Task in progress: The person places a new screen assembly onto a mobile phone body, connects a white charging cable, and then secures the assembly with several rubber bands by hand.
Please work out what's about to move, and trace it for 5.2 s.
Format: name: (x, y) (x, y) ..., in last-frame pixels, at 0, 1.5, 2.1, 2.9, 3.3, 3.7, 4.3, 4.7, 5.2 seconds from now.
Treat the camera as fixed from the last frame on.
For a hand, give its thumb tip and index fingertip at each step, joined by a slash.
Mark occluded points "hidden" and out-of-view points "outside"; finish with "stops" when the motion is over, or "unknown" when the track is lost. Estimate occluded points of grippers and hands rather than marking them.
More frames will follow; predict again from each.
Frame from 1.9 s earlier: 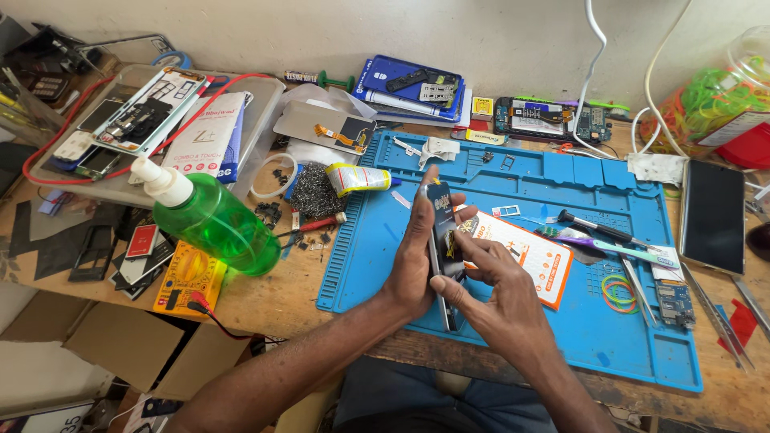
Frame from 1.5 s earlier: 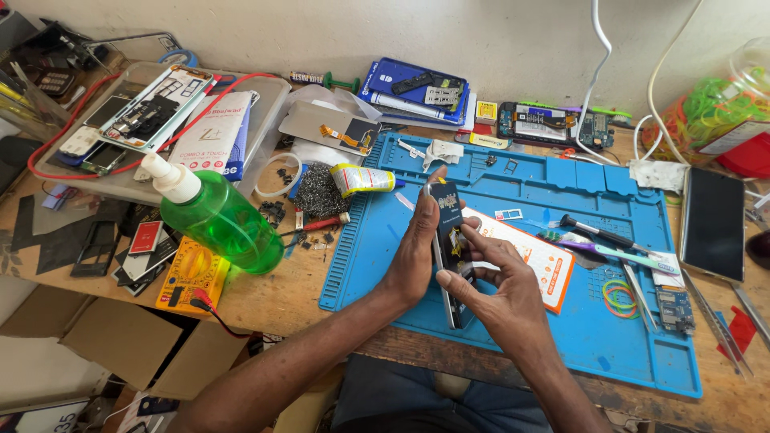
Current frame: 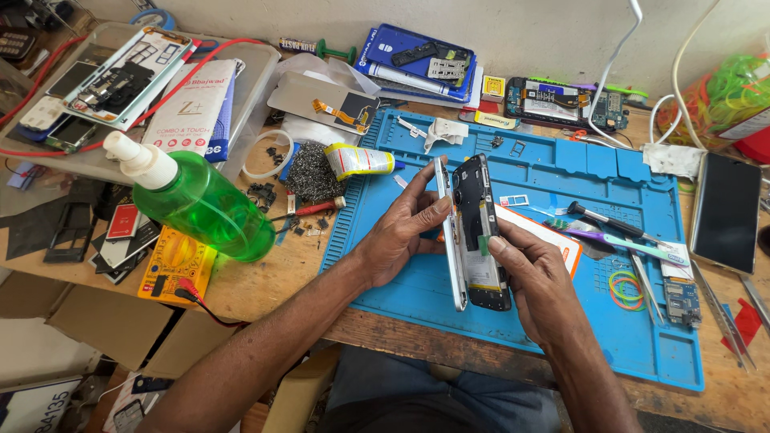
black phone screen assembly with printed film: (481, 232) (463, 233) (460, 234) (442, 250) (449, 303) (470, 310) (500, 250) (501, 240) (555, 219)
light blue phone back housing: (450, 235) (452, 236) (452, 235) hidden hidden (467, 268) (500, 240) (503, 221) (568, 199)
left hand: (445, 201)/(442, 161) (451, 208)/(444, 166) (452, 210)/(440, 167) (430, 210)/(452, 206) (452, 247)/(455, 246) (459, 271)/(464, 268) (460, 242)/(472, 227) (447, 227)/(457, 211) (552, 192)/(561, 180)
right hand: (494, 245)/(480, 223) (468, 243)/(464, 217) (465, 263)/(466, 227) (475, 252)/(471, 232) (475, 300)/(469, 278) (489, 308)/(488, 283) (527, 273)/(533, 239) (549, 264)/(557, 260) (589, 227)/(598, 189)

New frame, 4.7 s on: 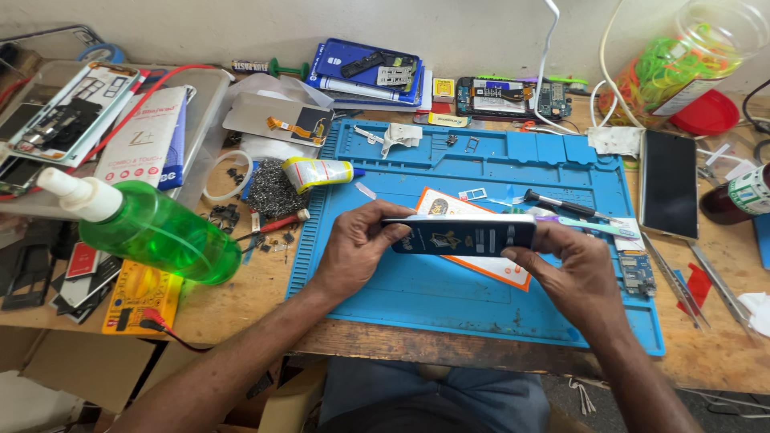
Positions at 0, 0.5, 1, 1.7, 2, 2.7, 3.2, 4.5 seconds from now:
black phone screen assembly with printed film: (460, 237) (495, 212) (491, 213) (453, 224) (464, 223) (499, 232) (513, 233) (495, 209)
light blue phone back housing: (460, 219) (504, 192) (484, 185) (452, 209) (463, 209) (499, 220) (514, 222) (501, 187)
left hand: (407, 231)/(415, 214) (486, 187)/(494, 175) (455, 195)/(465, 182) (442, 215)/(447, 207) (444, 214)/(449, 198) (482, 218)/(485, 211) (487, 221)/(495, 217) (449, 189)/(452, 170)
right hand: (508, 255)/(516, 251) (527, 216)/(531, 180) (507, 215)/(507, 187) (461, 220)/(461, 205) (490, 229)/(490, 210) (518, 236)/(515, 216) (531, 239)/(531, 214) (517, 227)/(519, 200)

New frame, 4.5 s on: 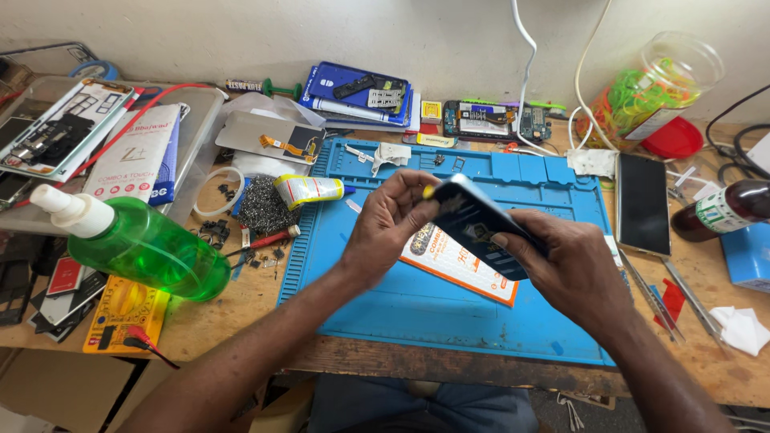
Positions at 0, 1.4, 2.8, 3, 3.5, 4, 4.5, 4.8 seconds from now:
black phone screen assembly with printed film: (481, 226) (469, 247) (462, 244) (464, 244) (466, 245) (467, 252) (463, 259) (453, 255)
light blue phone back housing: (487, 206) (474, 229) (465, 229) (466, 229) (467, 230) (469, 237) (463, 256) (453, 253)
left hand: (438, 207)/(441, 189) (454, 229)/(459, 223) (441, 232)/(442, 220) (452, 235)/(453, 221) (458, 239)/(461, 221) (448, 243)/(461, 235) (447, 267)/(451, 250) (447, 264)/(451, 248)
right hand: (503, 243)/(504, 218) (494, 250)/(486, 224) (490, 253)/(481, 219) (481, 249)/(481, 223) (479, 247)/(481, 224) (488, 254)/(479, 237) (488, 278)/(489, 254) (471, 262)/(470, 251)

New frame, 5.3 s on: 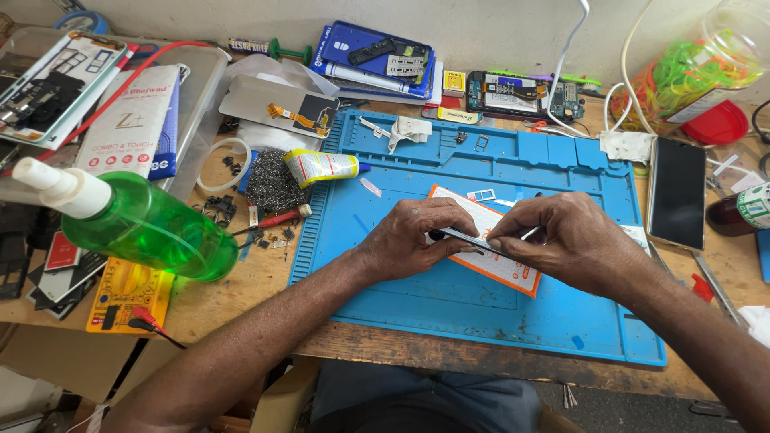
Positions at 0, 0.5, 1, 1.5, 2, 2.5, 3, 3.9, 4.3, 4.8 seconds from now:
black phone screen assembly with printed film: (474, 243) (475, 241) (472, 238) (478, 240) (486, 239) (488, 234) (496, 232) hidden hidden (525, 234)
light blue phone back housing: (474, 239) (476, 238) (471, 228) (480, 219) (487, 218) (488, 212) (498, 207) (509, 249) (511, 257) hidden
left hand: (468, 252)/(473, 235) (468, 248)/(474, 232) (469, 241)/(466, 221) (463, 233)/(474, 217) (463, 227)/(473, 215) (461, 219)/(461, 204) (461, 212)/(462, 197) (475, 216)/(487, 192) (480, 225)/(483, 214) (494, 220)/(480, 174)
right hand: (493, 247)/(495, 236) (492, 244)/(498, 239) (498, 251)/(488, 232) (502, 249)/(488, 227) (515, 251)/(505, 226) (510, 240)/(506, 206) (520, 234)/(524, 216) (503, 246)/(521, 191) (497, 234)/(500, 213) (522, 250)/(504, 211)

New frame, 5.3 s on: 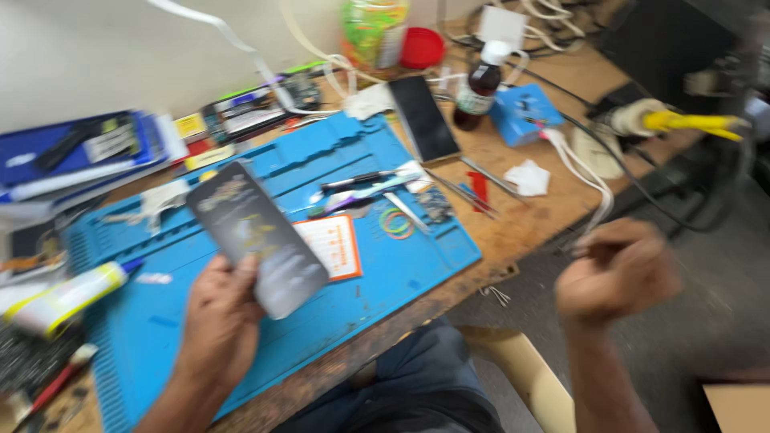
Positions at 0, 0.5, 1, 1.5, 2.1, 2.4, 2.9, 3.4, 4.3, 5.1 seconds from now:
black phone screen assembly with printed film: (256, 239) (267, 248) stops
white multi-head charging cable: (593, 186) (598, 204) (666, 222) (714, 293) (639, 316) (501, 319) (498, 346) (487, 356) (378, 349) (391, 364)
left hand: (248, 256)/(257, 245) (260, 275)/(251, 236) (357, 390)/(392, 369) (575, 288)/(587, 291) (514, 334)/(520, 330) (486, 321)/(504, 308) (492, 326)/(509, 300) (486, 343)/(509, 330) (259, 286)/(226, 243) (298, 326)/(289, 324)
right hand: (650, 241)/(602, 252) (567, 232)/(567, 239) (619, 274)/(600, 284) (574, 309)/(566, 287) (706, 294)/(666, 294) (565, 355)/(560, 344) (514, 354)/(499, 333) (495, 327)/(485, 309) (311, 270)/(304, 272) (321, 331)/(318, 318)

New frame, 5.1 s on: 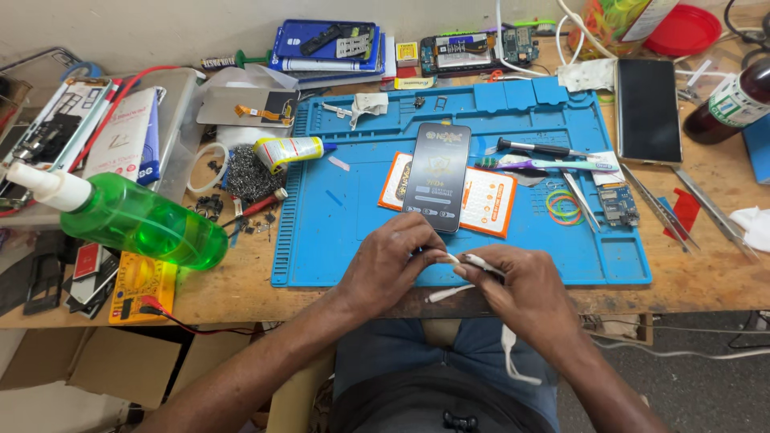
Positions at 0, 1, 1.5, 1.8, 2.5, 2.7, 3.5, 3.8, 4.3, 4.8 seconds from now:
black phone screen assembly with printed film: (437, 177) (434, 177) (421, 169) (417, 160) (453, 156) (461, 147) (467, 151) (467, 154) (467, 154) (477, 143)
white multi-head charging cable: (507, 331) (499, 315) (497, 313) (488, 316) (464, 328) (473, 328) stops
left hand: (442, 253)/(434, 248) (423, 179)/(429, 168) (414, 179)/(400, 158) (418, 184)/(390, 153) (437, 180)/(427, 141) (444, 200)/(443, 182) (430, 205)/(449, 189) (434, 211)/(450, 190) (424, 209)/(437, 205) (425, 214)/(428, 217)
right hand: (459, 268)/(459, 257) (471, 236)/(462, 243) (467, 232)/(459, 239) (467, 233)/(459, 241) (475, 205)/(471, 177) (479, 198)/(478, 172) (481, 210)/(481, 177) (484, 212)/(482, 183) (482, 216)/(483, 179) (474, 219)/(491, 173)

